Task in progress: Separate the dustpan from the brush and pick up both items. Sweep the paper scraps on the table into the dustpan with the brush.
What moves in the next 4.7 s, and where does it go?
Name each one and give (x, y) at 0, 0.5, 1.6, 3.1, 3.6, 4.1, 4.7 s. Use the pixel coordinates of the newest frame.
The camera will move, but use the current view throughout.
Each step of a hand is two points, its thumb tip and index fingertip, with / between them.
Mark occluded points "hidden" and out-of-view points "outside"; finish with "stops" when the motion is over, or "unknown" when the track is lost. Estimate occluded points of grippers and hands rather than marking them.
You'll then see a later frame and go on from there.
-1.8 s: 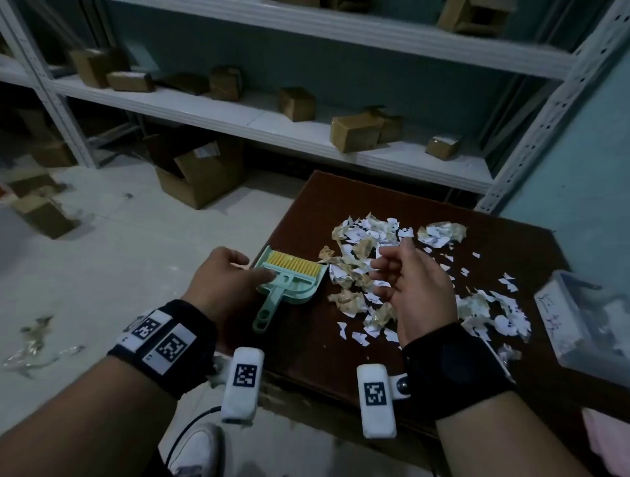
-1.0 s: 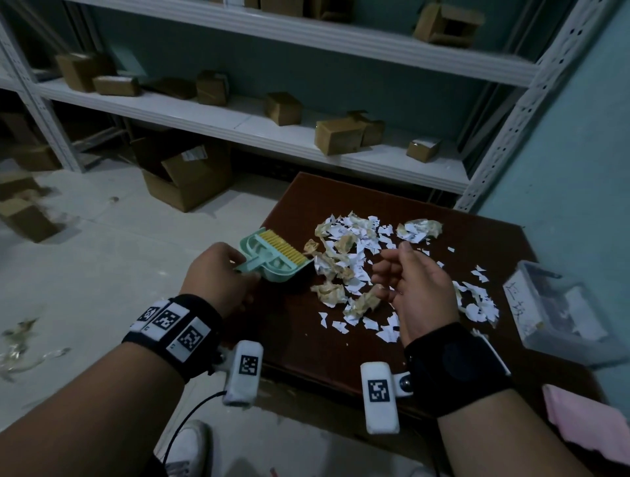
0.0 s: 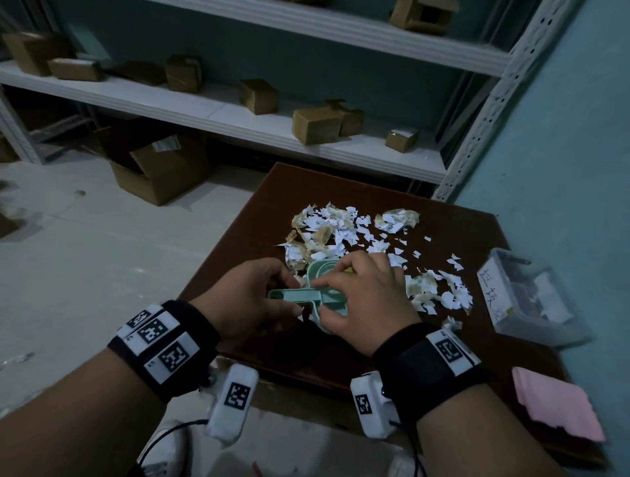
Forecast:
mint green dustpan: (321, 287) (334, 291) (261, 296) (308, 299) (324, 300) (349, 283) (490, 260)
green brush with yellow bristles: (328, 293) (367, 270) (433, 288) (432, 255) (362, 283) (422, 263) (600, 260)
pile of white and brown paper scraps: (345, 236) (345, 236) (351, 266) (346, 250) (339, 245) (353, 232) (353, 232)
left hand: (301, 309)/(295, 290) (290, 303)/(284, 284) (227, 278)/(226, 279) (281, 282)/(278, 286) (292, 286)/(287, 291) (315, 272)/(312, 279) (453, 240)/(448, 247)
right hand: (316, 306)/(312, 280) (343, 273)/(352, 265) (436, 264)/(446, 270) (428, 255)/(431, 257) (370, 254)/(374, 269) (455, 233)/(452, 249) outside

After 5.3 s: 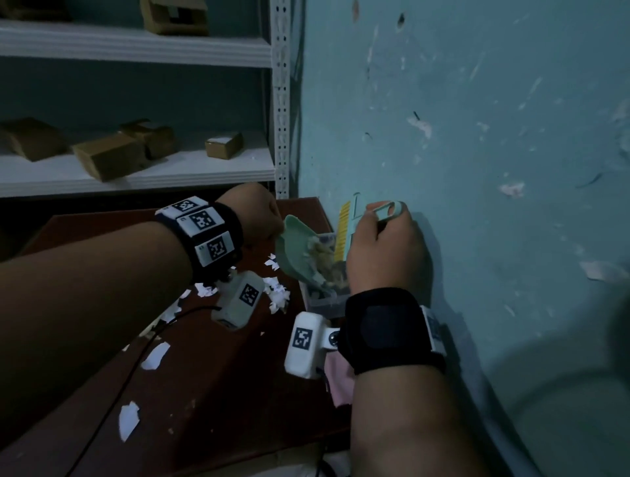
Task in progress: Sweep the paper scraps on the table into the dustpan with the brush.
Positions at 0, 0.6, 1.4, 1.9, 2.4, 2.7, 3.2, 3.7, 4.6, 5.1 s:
mint green dustpan: (297, 251) (287, 243) (145, 306) (78, 372) (57, 380) (40, 382) (40, 380) (37, 381) (58, 397) (44, 394)
green brush with yellow bristles: (351, 225) (333, 240) (250, 273) (246, 271) (242, 278) (190, 301) (247, 265) (175, 307) (122, 357) (141, 316)
pile of white and brown paper scraps: (192, 295) (192, 295) (192, 295) (192, 295) (192, 295) outside (53, 305) outside outside outside
left hand: (280, 226)/(279, 233) (267, 218)/(265, 224) (88, 309)/(86, 318) (6, 389)/(10, 396) outside outside outside outside (10, 401)/outside outside
right hand: (381, 208)/(373, 210) (359, 215)/(353, 220) (275, 221)/(271, 254) (258, 252)/(268, 268) (242, 274)/(259, 288) (193, 275)/(213, 295) (257, 275)/(256, 257) (186, 293)/(200, 309) (124, 295)/(137, 327) (141, 275)/(158, 299)

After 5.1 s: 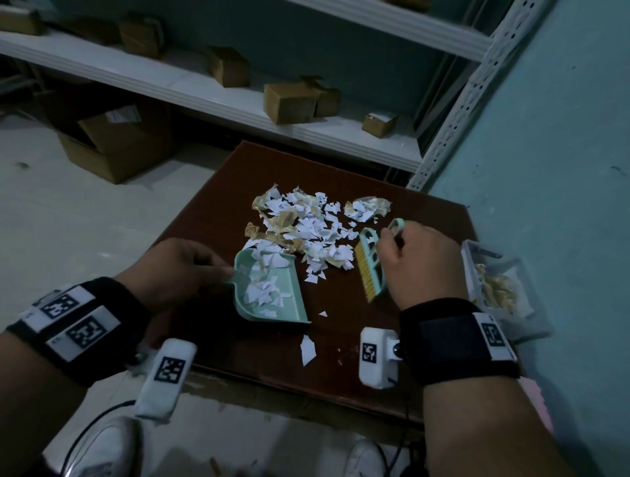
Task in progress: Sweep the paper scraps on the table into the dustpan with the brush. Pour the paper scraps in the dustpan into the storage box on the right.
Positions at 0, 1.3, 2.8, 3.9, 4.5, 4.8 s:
mint green dustpan: (268, 287) (258, 289) (262, 294) (446, 247) (488, 260) (491, 246)
green brush with yellow bristles: (371, 261) (361, 250) (333, 283) (576, 251) (574, 247) (558, 271)
left hand: (235, 271)/(229, 278) (225, 269)/(218, 279) (233, 281)/(225, 288) (413, 225)/(401, 234) (499, 227)/(484, 228) (487, 214)/(477, 214)
right hand: (385, 227)/(392, 252) (376, 223)/(383, 247) (342, 236)/(350, 268) outside/(607, 264) outside/(597, 261) (605, 261)/(576, 285)

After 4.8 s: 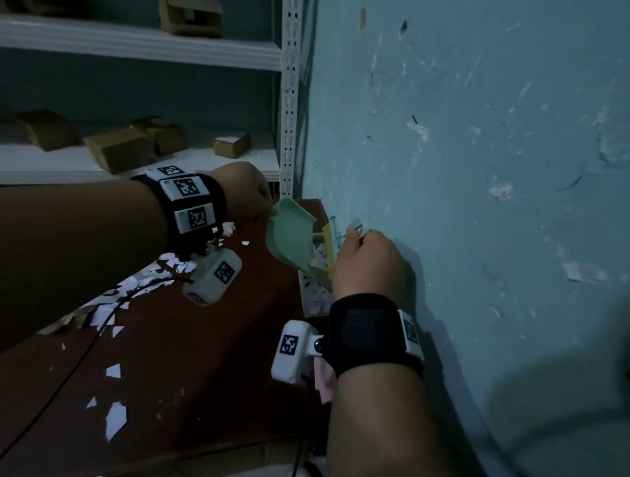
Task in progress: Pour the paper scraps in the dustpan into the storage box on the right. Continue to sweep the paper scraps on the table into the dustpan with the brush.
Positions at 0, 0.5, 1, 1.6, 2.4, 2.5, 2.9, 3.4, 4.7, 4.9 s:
mint green dustpan: (291, 236) (275, 237) (284, 226) (136, 278) outside outside outside outside outside outside
green brush with yellow bristles: (335, 242) (317, 224) (334, 237) (237, 249) (115, 357) (129, 342) (62, 299) (27, 309) outside outside
pile of white and brown paper scraps: (133, 285) (133, 285) (133, 285) (133, 285) (133, 285) (133, 285) (133, 285) outside (29, 282) (46, 277)
left hand: (275, 208)/(266, 212) (257, 217)/(250, 222) (264, 206)/(258, 211) (81, 276)/(78, 291) outside outside outside outside outside outside
right hand: (359, 221)/(356, 249) (362, 210)/(342, 234) (361, 225)/(353, 248) (292, 231)/(266, 258) (140, 296)/(138, 330) (154, 284)/(149, 317) (106, 261)/(101, 275) (53, 304)/(53, 293) (7, 312)/(16, 337) (3, 309)/(19, 332)

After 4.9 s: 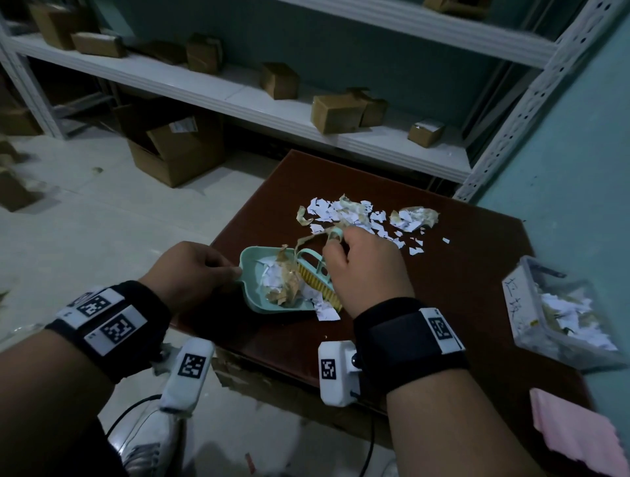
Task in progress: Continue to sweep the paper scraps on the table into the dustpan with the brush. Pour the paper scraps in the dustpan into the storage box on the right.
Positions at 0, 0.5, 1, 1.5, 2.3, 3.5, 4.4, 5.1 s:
mint green dustpan: (274, 280) (276, 283) (276, 284) (274, 285) (308, 270) (559, 275) (462, 252) (261, 251)
green brush with yellow bristles: (316, 272) (339, 251) (322, 264) (365, 231) (355, 265) outside (629, 268) (366, 306)
pile of white and brown paper scraps: (340, 219) (340, 215) (340, 213) (344, 219) (353, 227) stops
left hand: (244, 268)/(235, 278) (246, 267)/(237, 279) (246, 269)/(240, 279) (242, 268)/(235, 278) (273, 260)/(270, 271) (558, 244)/(545, 248) (429, 235)/(416, 245) (218, 247)/(214, 254)
right hand: (334, 238)/(345, 263) (352, 232)/(365, 257) (335, 231)/(342, 257) (380, 228)/(383, 248) (372, 233)/(391, 267) outside outside (410, 265)/(400, 297)

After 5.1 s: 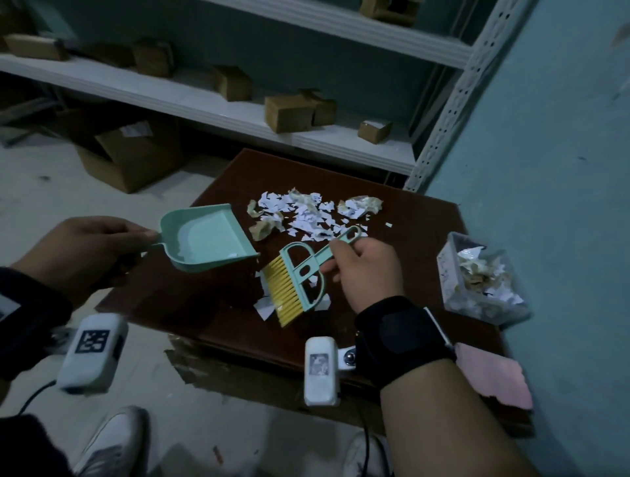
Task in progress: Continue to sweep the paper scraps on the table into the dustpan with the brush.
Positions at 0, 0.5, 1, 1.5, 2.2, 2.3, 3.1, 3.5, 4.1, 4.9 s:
mint green dustpan: (204, 237) (200, 257) (239, 294) (263, 294) (261, 295) (261, 294) (211, 237) (223, 229) (230, 229) (240, 233)
green brush with yellow bristles: (298, 277) (302, 277) (368, 270) (297, 281) (284, 276) (293, 264) (285, 204) (264, 209) (306, 171) (266, 223)
pile of white and brown paper scraps: (303, 214) (303, 214) (303, 214) (303, 214) (303, 214) (303, 214) (280, 214) (279, 208) (307, 212) (283, 208)
left hand: (158, 234)/(156, 242) (155, 246)/(152, 257) (210, 272)/(200, 282) (234, 278)/(224, 288) (232, 281)/(224, 290) (233, 278)/(223, 288) (184, 225)/(177, 239) (198, 224)/(189, 239) (206, 217)/(199, 230) (214, 224)/(206, 239)
right hand: (336, 238)/(327, 266) (334, 250)/(325, 263) (381, 230)/(388, 253) (304, 241)/(312, 264) (294, 237)/(305, 262) (308, 225)/(313, 249) (292, 180)/(300, 198) (267, 193)/(280, 208) (310, 144)/(319, 162) (269, 190)/(279, 211)

